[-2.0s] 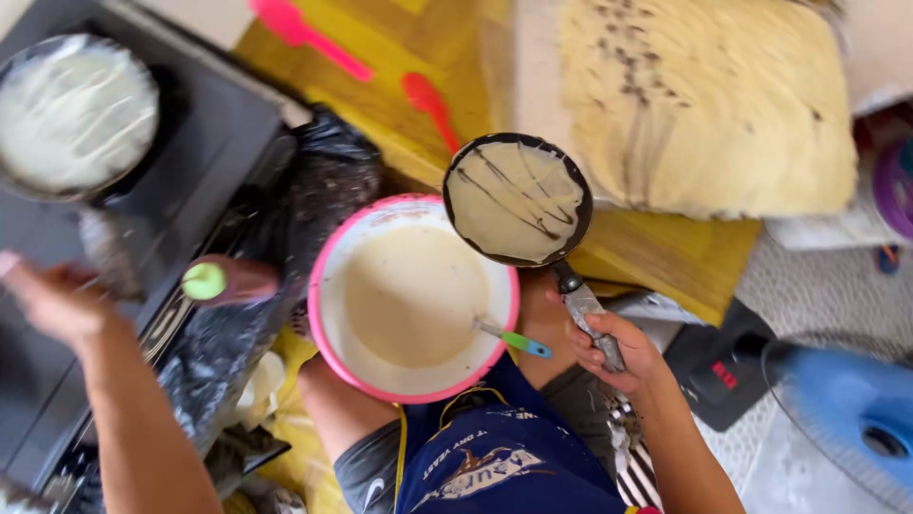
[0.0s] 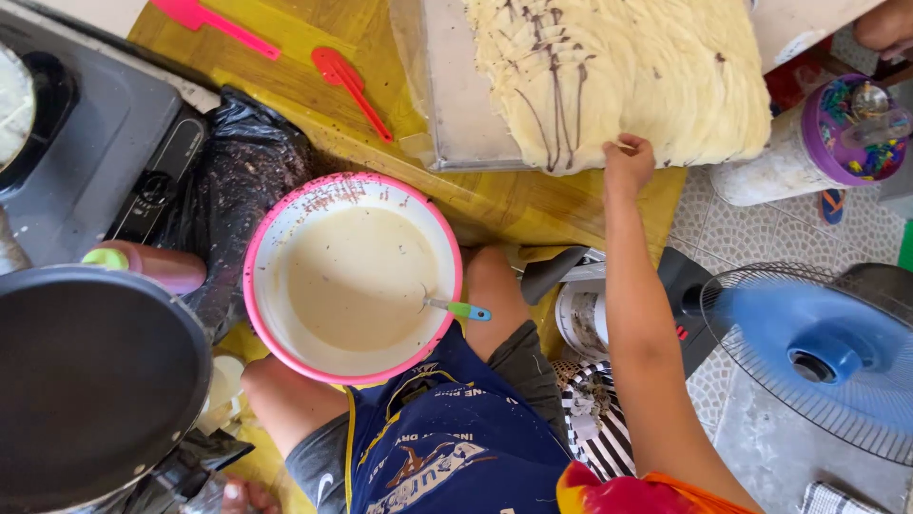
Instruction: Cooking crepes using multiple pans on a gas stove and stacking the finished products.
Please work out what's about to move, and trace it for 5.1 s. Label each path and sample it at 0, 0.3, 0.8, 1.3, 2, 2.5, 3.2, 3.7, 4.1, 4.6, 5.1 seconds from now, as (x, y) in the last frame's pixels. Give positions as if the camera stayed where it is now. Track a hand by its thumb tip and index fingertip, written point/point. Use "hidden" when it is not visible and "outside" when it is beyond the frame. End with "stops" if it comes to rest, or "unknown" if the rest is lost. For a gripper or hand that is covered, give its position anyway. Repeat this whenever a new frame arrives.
black frying pan with wrapped handle: (83, 385) (50, 413) (136, 486) (366, 297) (272, 304) outside (314, 276) (317, 259) (276, 267) (318, 217) (377, 257)
purple squeeze bottle with green cap: (150, 267) (150, 267) (136, 257) (384, 263) (315, 248) (93, 316) stops
ladle with green and blue handle: (454, 307) (454, 307) (454, 307) (454, 307) (454, 307) (441, 282) (423, 248) (351, 277) (307, 249) (330, 290) (393, 236)
left hand: (238, 478)/(240, 471) (245, 489)/(248, 485) outside (396, 394)/(395, 410) (338, 415)/(347, 420) outside (321, 376)/(300, 396) (312, 343)/(320, 363) (289, 362)/(315, 376) (359, 324)/(376, 338) (376, 355)/(374, 369)
right hand: (606, 143)/(621, 137) (551, 138)/(549, 127) (135, 274)/(153, 209) (418, 284)/(403, 231) (316, 263)/(324, 199) (189, 302)/(179, 238) (488, 224)/(488, 219) (467, 260)/(439, 239) (441, 232)/(405, 216) (465, 266)/(430, 257) (482, 254)/(471, 224)

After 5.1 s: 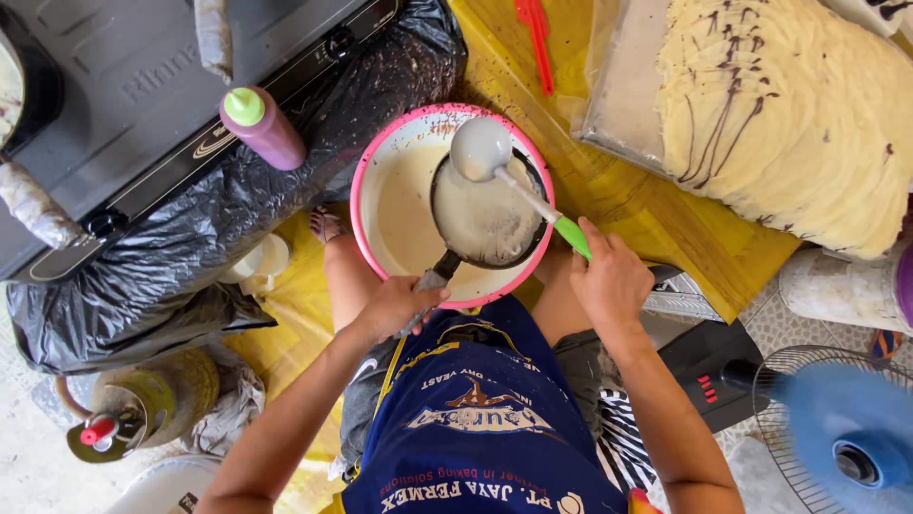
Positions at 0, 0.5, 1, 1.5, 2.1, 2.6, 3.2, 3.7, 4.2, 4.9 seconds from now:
black frying pan with wrapped handle: (486, 211) (480, 205) (462, 202) (426, 207) (426, 147) outside (11, 159) hidden hidden outside
black frying pan with wrapped handle: (11, 107) (11, 107) (11, 107) (11, 107) outside outside (625, 103) (768, 36) (772, 12) (133, 289)
ladle with green and blue handle: (528, 196) (555, 175) (511, 260) (506, 264) (526, 282) (540, 294) stops
left hand: (444, 294)/(432, 305) (432, 293)/(420, 306) (392, 283)/(368, 292) (381, 284)/(381, 286) (377, 279)/(375, 284) (79, 195)/(114, 214) outside/(20, 229) unknown
right hand: (581, 253)/(585, 222) (596, 246)/(607, 217) (546, 286)/(540, 272) (525, 270)/(530, 245) outside (256, 41)/(211, 53) (655, 235)/(621, 214) (759, 146)/(802, 118) (765, 117)/(798, 83) (294, 207)/(327, 132)

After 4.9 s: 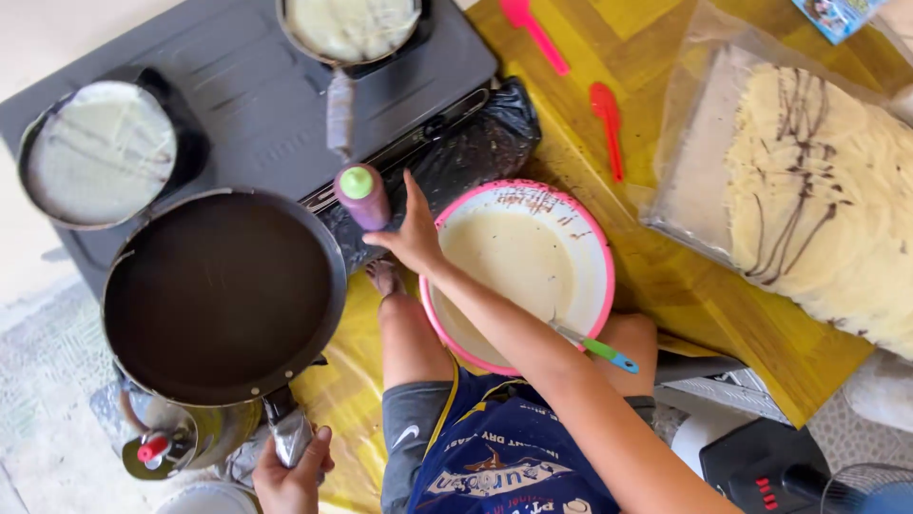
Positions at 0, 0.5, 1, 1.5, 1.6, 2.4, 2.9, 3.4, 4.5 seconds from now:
black frying pan with wrapped handle: (224, 298) (390, 311) (538, 312) (479, 265) (423, 253) (440, 280) (484, 262) (482, 244) (544, 282)
purple squeeze bottle with green cap: (364, 197) (514, 247) (593, 360) (582, 274) (535, 233) (359, 194) stops
ladle with green and blue handle: (592, 346) (592, 346) (592, 346) (592, 346) (592, 346) (565, 328) (598, 315) (566, 288) (593, 285)
left hand: (327, 433)/(315, 429) (402, 427)/(401, 445) (502, 402)/(488, 415) (450, 375)/(443, 393) (422, 375)/(417, 391) (422, 391)/(412, 407) (433, 337)/(404, 341) (453, 318)/(441, 338) (506, 344)/(491, 364)
right hand: (370, 240)/(407, 179) (496, 256)/(523, 218) (583, 366)/(606, 328) (552, 276)/(595, 247) (514, 247)/(549, 201) (615, 331)/(613, 341) (662, 342)/(660, 328) (639, 333)/(629, 303) (642, 347)/(649, 319)

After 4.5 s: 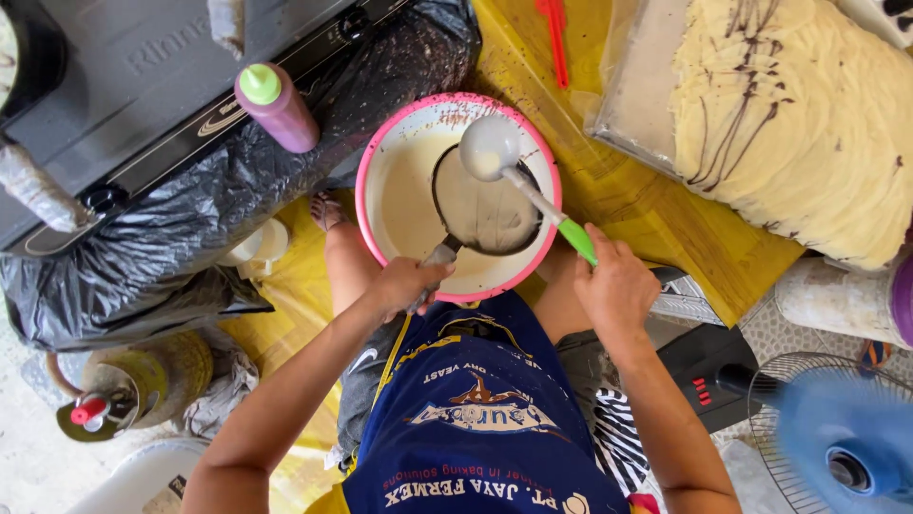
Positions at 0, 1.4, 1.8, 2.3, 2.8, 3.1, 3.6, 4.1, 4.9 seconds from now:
black frying pan with wrapped handle: (227, 24) (227, 24) (227, 24) outside outside (767, 47) (797, 11) outside (152, 268)
black frying pan with wrapped handle: (486, 201) (441, 200) (434, 186) (400, 6) outside outside outside stops
purple squeeze bottle with green cap: (278, 109) (278, 109) (278, 109) (278, 109) (278, 109) (278, 109) (278, 109) (278, 109) (309, 117)
ladle with green and blue handle: (531, 193) (506, 256) (541, 269) stops
left hand: (449, 267)/(435, 288) (381, 258)/(358, 263) (413, 272)/(400, 287) (380, 125)/(385, 153) outside outside (392, 188)/(424, 214) (519, 225)/(506, 192) (276, 381)/(281, 393)
right hand: (583, 258)/(590, 229) (538, 279)/(534, 276) (386, 98)/(389, 85) outside (623, 119)/(596, 115) (728, 188)/(712, 167) (782, 128)/(817, 96) (653, 107)/(652, 119) (305, 136)/(336, 95)

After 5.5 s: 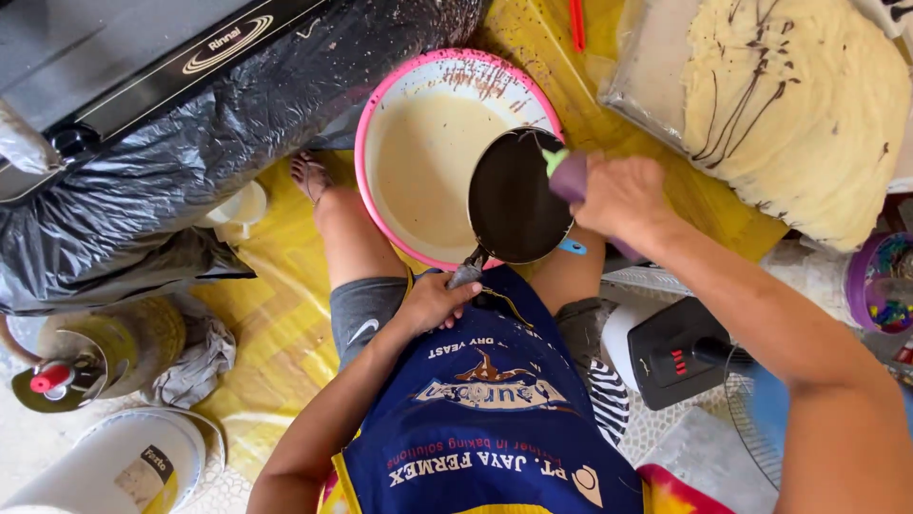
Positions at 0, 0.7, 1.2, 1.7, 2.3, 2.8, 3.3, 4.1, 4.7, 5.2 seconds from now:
black frying pan with wrapped handle: (521, 197) (433, 117) (20, 188) (430, 136) (464, 129) (436, 105) (484, 80) (530, 157) (502, 136) (479, 159)
purple squeeze bottle with green cap: (578, 183) (572, 125) (276, 23) (284, 38) stops
ladle with green and blue handle: (571, 246) (571, 246) (571, 246) (526, 198) (548, 177) (551, 118) (559, 154) (588, 152) (537, 207) (520, 212)
left hand: (475, 288)/(460, 302) (421, 263)/(414, 274) (263, 326)/(249, 320) (396, 254)/(370, 265) (407, 206)/(386, 224) (396, 191)/(393, 220) (464, 209)/(464, 227) (467, 252)/(455, 268) (407, 224)/(373, 224) (412, 234)/(378, 234)
right hand: (570, 220)/(596, 184) (540, 139)/(588, 91) (283, 84)/(321, 4) (560, 212)/(566, 215) (615, 228)/(612, 199) (611, 189)/(608, 157) (636, 228)/(626, 198) (624, 233)/(638, 203) (575, 244)/(570, 224) (555, 236)/(543, 226)

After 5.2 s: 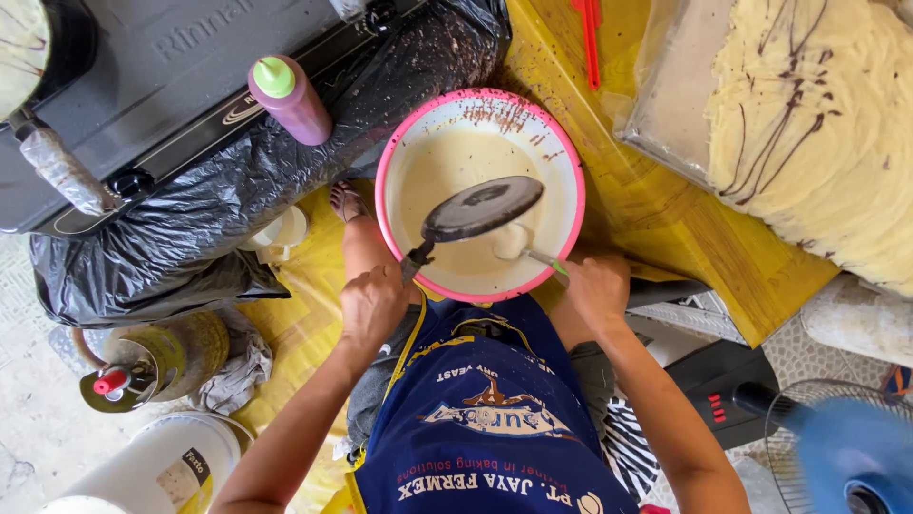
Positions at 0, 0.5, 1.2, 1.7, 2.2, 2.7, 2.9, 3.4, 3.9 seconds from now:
black frying pan with wrapped handle: (17, 60) (17, 60) outside (551, 56) (877, 65) (841, 47) (869, 8) (343, 55) (148, 275)
black frying pan with wrapped handle: (481, 210) (484, 186) outside outside (46, 95) (157, 176) stops
ladle with green and blue handle: (535, 256) (549, 267) (571, 287) stops
left hand: (424, 280)/(389, 281) (465, 279)/(451, 290) (195, 156)/(219, 177) (4, 164)/(88, 152) (246, 286)/(302, 299) (313, 279)/(336, 298) (371, 281)/(384, 301) (474, 269)/(445, 232) (269, 385)/(274, 396)
right hand: (571, 280)/(561, 269) (397, 234)/(385, 218) outside (616, 204)/(574, 173) (825, 197)/(880, 159) (860, 153)/(902, 108) outside (471, 189)/(449, 224) (330, 176)/(361, 119)

